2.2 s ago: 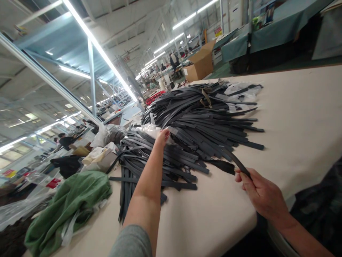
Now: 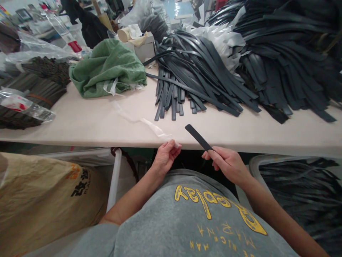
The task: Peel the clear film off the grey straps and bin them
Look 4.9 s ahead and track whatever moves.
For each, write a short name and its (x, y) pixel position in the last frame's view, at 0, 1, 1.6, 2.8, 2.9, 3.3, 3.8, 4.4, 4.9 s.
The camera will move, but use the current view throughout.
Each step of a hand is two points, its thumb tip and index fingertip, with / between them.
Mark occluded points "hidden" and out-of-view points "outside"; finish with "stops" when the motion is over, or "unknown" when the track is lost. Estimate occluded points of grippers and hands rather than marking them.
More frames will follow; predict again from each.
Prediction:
dark grey strap: (211, 150) (215, 161) (205, 159) (191, 168) (186, 166) (165, 165) (164, 161) (166, 163) (166, 168)
clear plastic film sleeve: (150, 126) (144, 118) (164, 132) (141, 174) (144, 174) (144, 167) (149, 161) (150, 159) (166, 168)
left hand: (174, 139)/(174, 143) (177, 142)/(176, 145) (199, 155)/(200, 156) (164, 169)/(164, 176) (164, 167)/(164, 173) (167, 163)/(166, 168) (167, 160)/(165, 163) (162, 160)/(160, 162) (152, 158)/(158, 156)
right hand: (207, 151)/(204, 160) (213, 162)/(205, 150) (213, 162)/(205, 149) (196, 167)/(190, 158) (195, 166)/(189, 157) (171, 163)/(165, 158) (175, 162)/(168, 155) (192, 174)/(177, 176) (185, 168)/(181, 175)

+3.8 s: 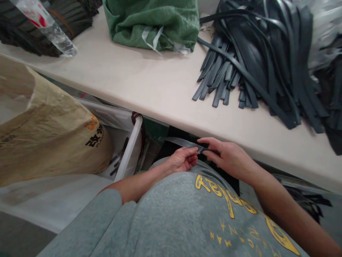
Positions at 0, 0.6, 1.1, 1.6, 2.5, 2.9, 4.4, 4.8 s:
dark grey strap: (192, 146) (203, 151) (199, 155) (229, 187) outside (326, 245) hidden hidden
clear plastic film sleeve: (174, 141) (177, 139) (199, 155) (229, 187) outside (325, 256) hidden hidden
dark grey strap: (247, 74) (247, 74) (247, 74) (247, 74) (247, 74) (247, 74) (247, 74) (257, 84)
left hand: (196, 147)/(192, 149) (189, 144)/(187, 146) (179, 138)/(188, 139) (209, 138)/(209, 140) (325, 198)/(304, 193) (268, 202)/(260, 195) outside (293, 139)/(280, 156)
right hand: (209, 153)/(201, 143) (255, 178)/(237, 174) (237, 166)/(225, 170) outside/(315, 176) outside outside outside (289, 117)/(287, 112)

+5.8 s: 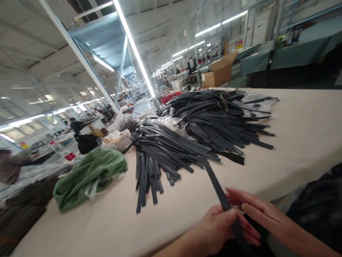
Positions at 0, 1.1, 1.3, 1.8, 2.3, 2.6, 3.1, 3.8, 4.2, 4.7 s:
dark grey strap: (230, 213) (259, 162) (259, 164) (198, 214) (191, 222) (204, 213) (204, 221) (199, 214) (195, 213) (182, 233)
clear plastic film sleeve: hidden (169, 127) (162, 141) (180, 165) (187, 178) (189, 178) (187, 186) (190, 195) (183, 208) outside
left hand: (235, 208)/(247, 226) (167, 130)/(167, 131) (158, 158)/(158, 158) (169, 215)/(171, 211) (179, 228)/(183, 227) (183, 243)/(181, 225) (187, 226)/(201, 225) outside outside outside

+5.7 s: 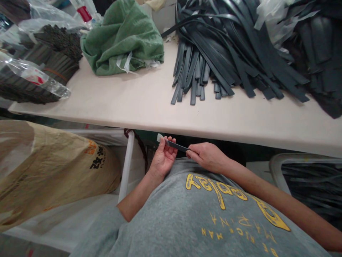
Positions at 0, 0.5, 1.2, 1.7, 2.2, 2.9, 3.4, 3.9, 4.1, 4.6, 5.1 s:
dark grey strap: (187, 150) (198, 148) (180, 145) (183, 144) (188, 143) (184, 148) (185, 154) (214, 175) (234, 185) (269, 202) (309, 187)
clear plastic film sleeve: (160, 138) (159, 141) (158, 140) (164, 141) (161, 140) (166, 142) (185, 154) (214, 175) (234, 185) (269, 202) (309, 187)
left hand: (163, 138)/(166, 139) (162, 141)/(165, 140) (170, 141)/(173, 140) (172, 141)/(174, 140) (170, 139)/(172, 138) (174, 142)/(177, 141) (166, 140)/(175, 138) (181, 127)/(183, 124) (223, 139)/(224, 141) (246, 158)/(240, 162) (314, 169)/(304, 174)
right hand: (187, 152)/(191, 159) (196, 148)/(187, 140) (184, 145)/(177, 136) (187, 145)/(180, 135) (200, 147)/(192, 137) (206, 159)/(192, 159) (213, 155)/(207, 160) (328, 145)/(297, 149) (336, 124)/(291, 125) outside outside

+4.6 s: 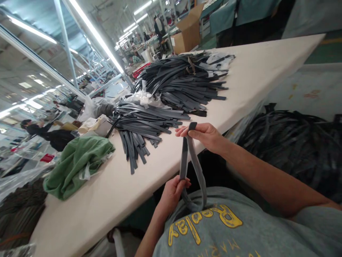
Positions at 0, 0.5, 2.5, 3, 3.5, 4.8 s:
dark grey strap: (197, 206) (202, 176) hidden hidden hidden hidden
clear plastic film sleeve: (197, 206) (202, 176) hidden hidden hidden hidden
clear plastic film sleeve: hidden hidden hidden (144, 101) (147, 109) (168, 159)
left hand: (184, 179)/(189, 181) (203, 159)/(208, 163) (147, 175)/(149, 171) unknown
right hand: (187, 135)/(181, 138) (201, 132)/(192, 134) (163, 108)/(161, 106) (146, 102)/(150, 101) (151, 118)/(155, 121) (175, 157)/(176, 163)

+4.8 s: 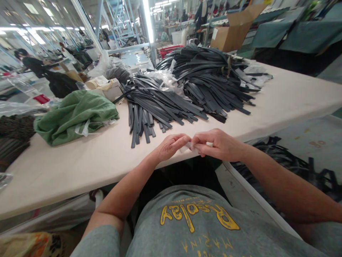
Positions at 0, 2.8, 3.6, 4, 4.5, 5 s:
clear plastic film sleeve: (188, 146) (148, 164) (124, 177) (113, 189) (118, 189) (125, 190)
dark grey strap: hidden (169, 113) (169, 185) (145, 177) (153, 181) (159, 176)
left hand: (189, 137)/(192, 147) (155, 159)/(155, 159) (135, 168)/(135, 170) (121, 182)/(122, 181) (125, 182)/(127, 180) (132, 184)/(133, 182)
right hand: (198, 147)/(195, 153) (172, 117)/(171, 123) (192, 191)/(186, 187) (148, 180)/(149, 185) (155, 183)/(159, 187) (154, 178)/(148, 173)

